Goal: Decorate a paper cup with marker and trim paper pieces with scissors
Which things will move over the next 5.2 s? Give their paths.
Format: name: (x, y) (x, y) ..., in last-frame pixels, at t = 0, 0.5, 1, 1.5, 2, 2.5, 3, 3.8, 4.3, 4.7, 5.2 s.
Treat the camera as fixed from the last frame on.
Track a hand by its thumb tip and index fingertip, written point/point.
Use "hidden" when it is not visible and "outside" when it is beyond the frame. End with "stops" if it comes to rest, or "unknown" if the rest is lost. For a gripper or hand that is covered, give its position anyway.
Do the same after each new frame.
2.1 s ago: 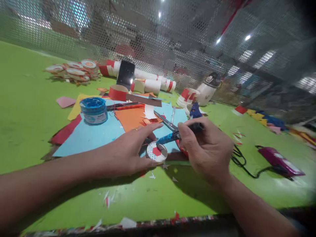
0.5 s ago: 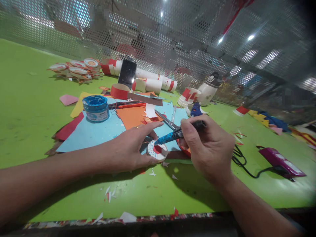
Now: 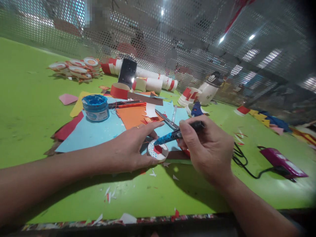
black marker with blue paint-covered tip: (177, 134) (176, 135) (177, 133) (183, 133) (180, 133) (178, 133) (188, 131) (179, 135) stops
left hand: (160, 160)/(165, 122) (161, 159)/(166, 124) (161, 159)/(165, 124) (161, 160)/(165, 126) (159, 159)/(163, 125) (160, 160)/(164, 125) (160, 160)/(164, 125) (161, 159)/(166, 129) (160, 159)/(166, 128) (159, 160)/(166, 131) (159, 160)/(165, 131)
right hand: (179, 125)/(182, 132) (179, 125)/(182, 132) (180, 122)/(182, 132) (187, 119)/(189, 131) (183, 122)/(184, 131) (179, 122)/(183, 132) (195, 116)/(196, 129) (182, 123)/(186, 134) stops

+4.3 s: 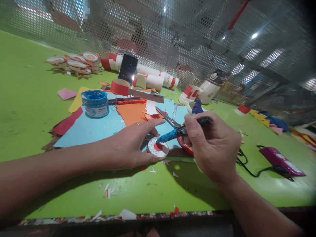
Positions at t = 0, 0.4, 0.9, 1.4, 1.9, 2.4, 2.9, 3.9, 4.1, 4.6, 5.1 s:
black marker with blue paint-covered tip: (182, 131) (180, 131) (180, 131) (178, 134) (185, 132) (202, 119) (204, 105) (183, 127) (179, 128) (176, 130) (173, 130)
left hand: (160, 157)/(167, 125) (159, 157)/(167, 128) (160, 157)/(166, 128) (162, 158)/(167, 130) (161, 157)/(167, 124) (160, 158)/(166, 123) (153, 159)/(165, 137) (159, 159)/(161, 119) (156, 156)/(162, 117) stops
right hand: (184, 118)/(188, 129) (182, 120)/(186, 131) (182, 119)/(186, 130) (180, 126)/(182, 132) (188, 121)/(191, 129) (221, 101)/(210, 111) (210, 103)/(208, 101) (187, 120)/(190, 123) (181, 122)/(183, 123) (177, 127)/(179, 125) (175, 127)/(176, 126)

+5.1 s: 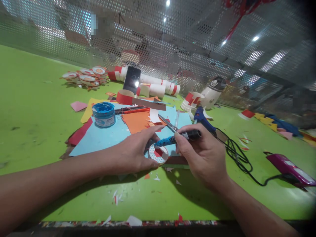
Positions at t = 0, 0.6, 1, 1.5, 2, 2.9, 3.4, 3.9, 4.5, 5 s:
black marker with blue paint-covered tip: (175, 140) (173, 141) (182, 139) (178, 140) (193, 133) (178, 139) (176, 140) (175, 140) (186, 139) (179, 140)
left hand: (161, 163)/(165, 128) (161, 163)/(167, 135) (161, 164)/(165, 132) (162, 163)/(167, 129) (160, 164)/(165, 129) (162, 163)/(165, 134) (160, 162)/(164, 132) stops
right hand: (176, 138)/(177, 136) (174, 141)/(174, 138) (184, 136)/(186, 135) (178, 137)/(182, 138) (199, 122)/(199, 128) (179, 136)/(180, 135) (177, 137)/(179, 136) (176, 139)/(178, 139) (187, 133)/(191, 135) (178, 135)/(184, 137)

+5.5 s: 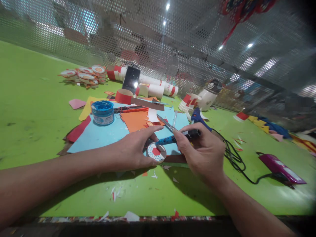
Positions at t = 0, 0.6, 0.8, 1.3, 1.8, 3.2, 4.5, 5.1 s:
black marker with blue paint-covered tip: (175, 138) (176, 140) (183, 138) (177, 140) (175, 141) (175, 142) (177, 142) (174, 142)
right hand: (174, 134)/(180, 136) (174, 136)/(182, 140) (183, 132)/(190, 137) (174, 135)/(182, 140) (172, 136)/(180, 141) (175, 134)/(179, 138) (178, 137)/(182, 140) (175, 135)/(179, 140)

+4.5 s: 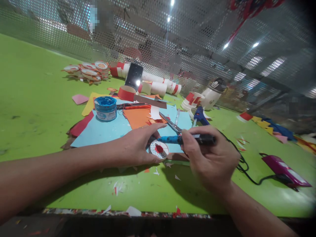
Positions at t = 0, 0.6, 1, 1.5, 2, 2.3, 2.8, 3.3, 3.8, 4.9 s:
black marker with blue paint-covered tip: (181, 140) (178, 140) (177, 139) (188, 138) (181, 138) (180, 139) (180, 139) (180, 139) (186, 139) (178, 139)
left hand: (163, 160)/(166, 126) (162, 161)/(167, 126) (162, 160)/(168, 126) (163, 159)/(167, 128) (163, 159)/(167, 132) (163, 159)/(167, 133) (164, 159)/(168, 130) (163, 159)/(167, 126) (162, 159)/(166, 130) (161, 160)/(169, 131)

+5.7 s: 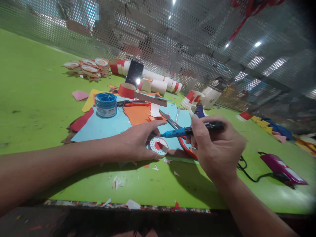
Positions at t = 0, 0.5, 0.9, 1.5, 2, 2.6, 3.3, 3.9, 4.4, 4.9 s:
black marker with blue paint-covered tip: (189, 131) (180, 134) (178, 135) (178, 136) (201, 131) (196, 119) (192, 111) (188, 115) (196, 113) (199, 111)
open jar of blue paint: (106, 105) (106, 105) (106, 105) (106, 105) (106, 105) (106, 105) (106, 105) (106, 105) (104, 105) (110, 99)
left hand: (161, 155)/(166, 124) (161, 155)/(166, 128) (161, 155)/(166, 125) (160, 156)/(165, 131) (161, 154)/(166, 124) (162, 153)/(165, 118) (147, 101)/(146, 100) (91, 32)/(96, 25) (106, 110)/(113, 80) (112, 103)/(118, 71)
right hand: (190, 120)/(193, 128) (179, 125)/(183, 132) (179, 126)/(182, 133) (178, 127)/(182, 135) (207, 118)/(206, 128) (199, 115)/(199, 116) (197, 111)/(196, 109) (200, 110)/(194, 114) (207, 107)/(201, 113) (210, 106)/(201, 110)

